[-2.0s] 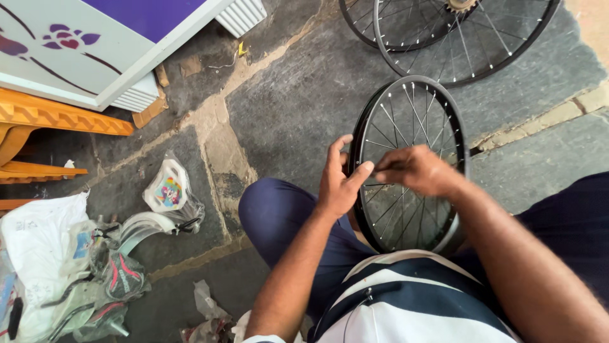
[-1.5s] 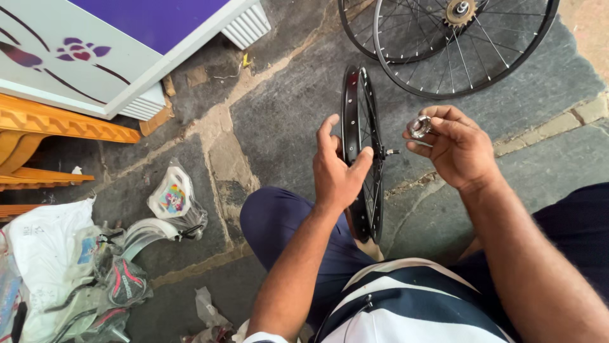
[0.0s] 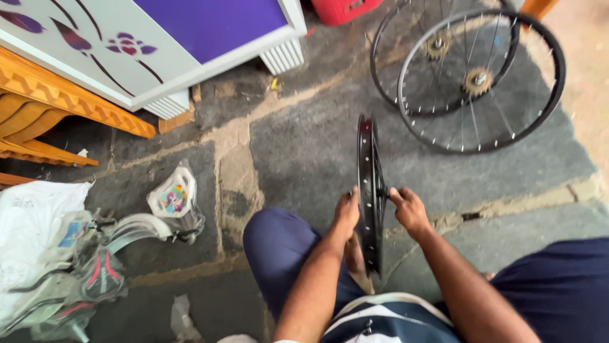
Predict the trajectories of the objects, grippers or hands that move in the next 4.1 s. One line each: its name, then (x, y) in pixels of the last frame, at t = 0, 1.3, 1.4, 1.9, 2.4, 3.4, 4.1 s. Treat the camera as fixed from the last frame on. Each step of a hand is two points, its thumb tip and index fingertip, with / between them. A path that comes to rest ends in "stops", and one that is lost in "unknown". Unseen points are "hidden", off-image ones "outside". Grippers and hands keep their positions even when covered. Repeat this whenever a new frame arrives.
small black spoked bicycle wheel: (370, 194) (392, 201) (391, 201) (398, 198) (409, 209) (413, 205) (401, 190)
left hand: (356, 181)/(361, 193) (367, 190)/(369, 204) (367, 191)/(369, 206) (375, 190)/(374, 199) (397, 221)/(372, 202) (384, 225)/(370, 220) (414, 251)/(401, 209)
right hand: (392, 190)/(393, 196) (413, 194)/(404, 194) (411, 192)/(402, 197) (416, 187)/(406, 206) (426, 184)/(409, 200) (434, 182)/(414, 198) (426, 166)/(403, 185)

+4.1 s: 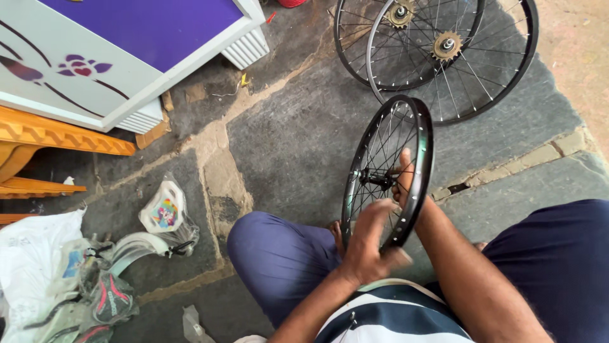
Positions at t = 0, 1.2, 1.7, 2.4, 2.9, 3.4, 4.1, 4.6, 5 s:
small black spoked bicycle wheel: (385, 178) (230, 196) (244, 203) (238, 189) stops
black spoked bicycle wheel: hidden outside (607, 294) (564, 65) (402, 180) (420, 164) (400, 177) (394, 174) (388, 182)
left hand: (401, 244)/(384, 202) (248, 234)/(248, 236) (230, 238)/(224, 240) (391, 287)/(395, 279) (380, 319)/(387, 305) (396, 312)/(392, 301) (387, 308)/(401, 295) (387, 296)/(383, 265) (357, 218)/(337, 200)
right hand: (408, 150)/(388, 172) outside unknown

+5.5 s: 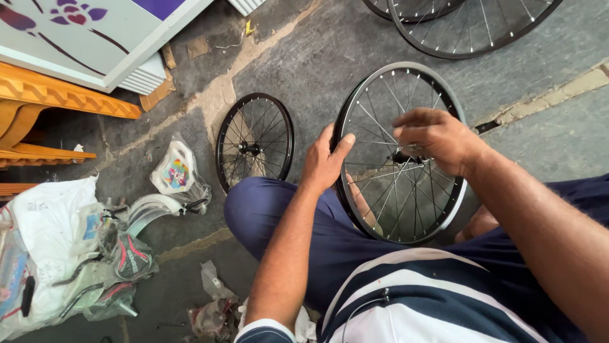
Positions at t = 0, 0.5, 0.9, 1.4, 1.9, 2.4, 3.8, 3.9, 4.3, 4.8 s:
black spoked bicycle wheel: (402, 153) (397, 157) (387, 151) (393, 154) stops
round silver spoke wrench: (412, 149) (394, 145) (380, 143) (360, 177) (357, 181) (360, 177) (345, 187) stops
left hand: (350, 138)/(340, 123) (331, 132)/(337, 117) (349, 142)/(337, 113) (340, 123)/(342, 114) (340, 118)/(342, 114) stops
right hand: (395, 133)/(394, 125) (389, 138)/(389, 144) (376, 153)/(379, 152) (364, 194)/(361, 179) (362, 197)/(355, 183) (362, 195)/(359, 178) (346, 188)/(341, 179) (347, 187)/(342, 180) (351, 202)/(343, 180) (349, 200)/(343, 186)

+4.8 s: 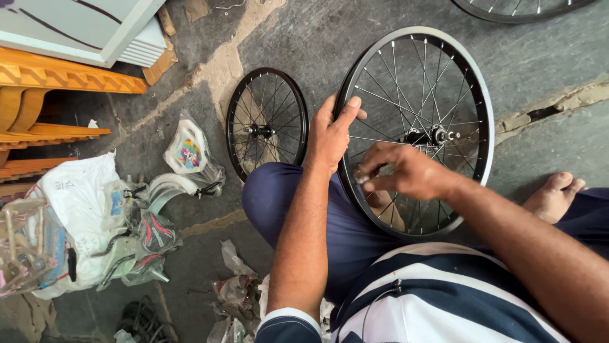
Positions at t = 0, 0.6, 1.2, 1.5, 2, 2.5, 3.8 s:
left hand: (357, 100)/(359, 97) (357, 98)/(360, 98) (356, 98)/(359, 97) (357, 98)/(360, 100) (357, 98)/(359, 99) (375, 66)/(360, 49) (354, 124)/(338, 94)
right hand: (364, 191)/(358, 175) (362, 192)/(361, 173) (363, 189)/(360, 174) (363, 191)/(358, 172) (366, 188)/(364, 174) (367, 192)/(363, 172) (367, 179)/(368, 177)

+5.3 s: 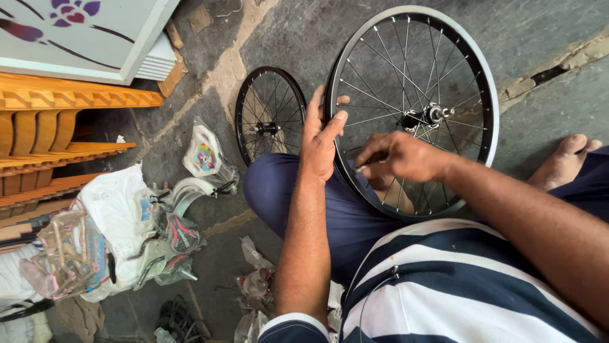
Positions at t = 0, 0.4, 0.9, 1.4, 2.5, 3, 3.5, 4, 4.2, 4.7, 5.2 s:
black spoked bicycle wheel: (412, 115) (411, 117) (412, 116) (424, 121) (422, 120) (418, 119) (417, 119) (415, 119) (415, 118) (414, 118) (427, 112)
round silver spoke wrench: (361, 168) (361, 168) (359, 169) (376, 156) (365, 165) (359, 163) (363, 163) (361, 164) (358, 162) (359, 164) (373, 149)
left hand: (345, 115)/(329, 84) (346, 115)/(330, 84) (342, 90)/(326, 66) (351, 122)/(340, 89) (348, 119)/(337, 89) (345, 118)/(335, 89) (346, 118)/(334, 89) (343, 118)/(332, 88) (343, 117)/(332, 88) (346, 87)/(339, 61) (353, 130)/(344, 98)
right hand: (364, 180)/(359, 167) (367, 180)/(364, 168) (363, 179)/(360, 167) (380, 167)/(375, 154) (366, 181)/(360, 158) (364, 177)/(360, 159) (364, 179)/(361, 157) (364, 178)/(359, 157) (362, 176)/(361, 158) (360, 176)/(355, 161) (380, 164)/(376, 151)

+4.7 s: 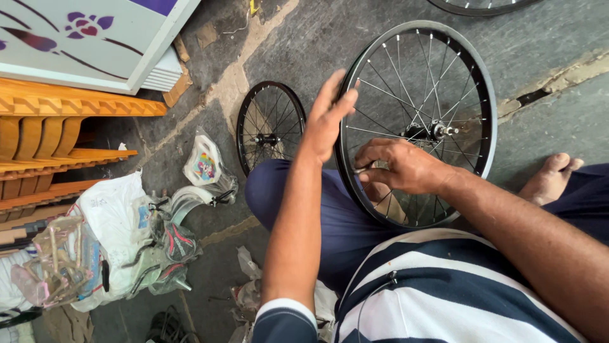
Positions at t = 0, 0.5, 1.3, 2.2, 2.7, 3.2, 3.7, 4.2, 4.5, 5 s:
black spoked bicycle wheel: (417, 127) (429, 121) (425, 123) (424, 124) (425, 125) (423, 122) (420, 125) (419, 125) (421, 126) (429, 126)
round silver spoke wrench: (363, 170) (377, 155) (371, 175) (367, 174) (370, 176) (371, 176) (369, 176) (368, 176) (367, 182) (381, 160)
left hand: (352, 95)/(346, 71) (358, 136)/(349, 106) (355, 128)/(340, 109) (354, 127)/(341, 107) (357, 127)/(344, 107) (356, 127)/(342, 106) (354, 128)/(341, 107) (353, 129)/(340, 108) (355, 113)/(341, 95) (356, 130)/(344, 111)
right hand: (364, 181)/(359, 166) (383, 170)/(380, 157) (373, 192)/(364, 170) (373, 185)/(369, 173) (375, 188)/(376, 173) (372, 191)/(369, 170) (369, 192)/(364, 170) (374, 194)/(361, 167) (370, 187)/(365, 175) (385, 173)/(380, 160)

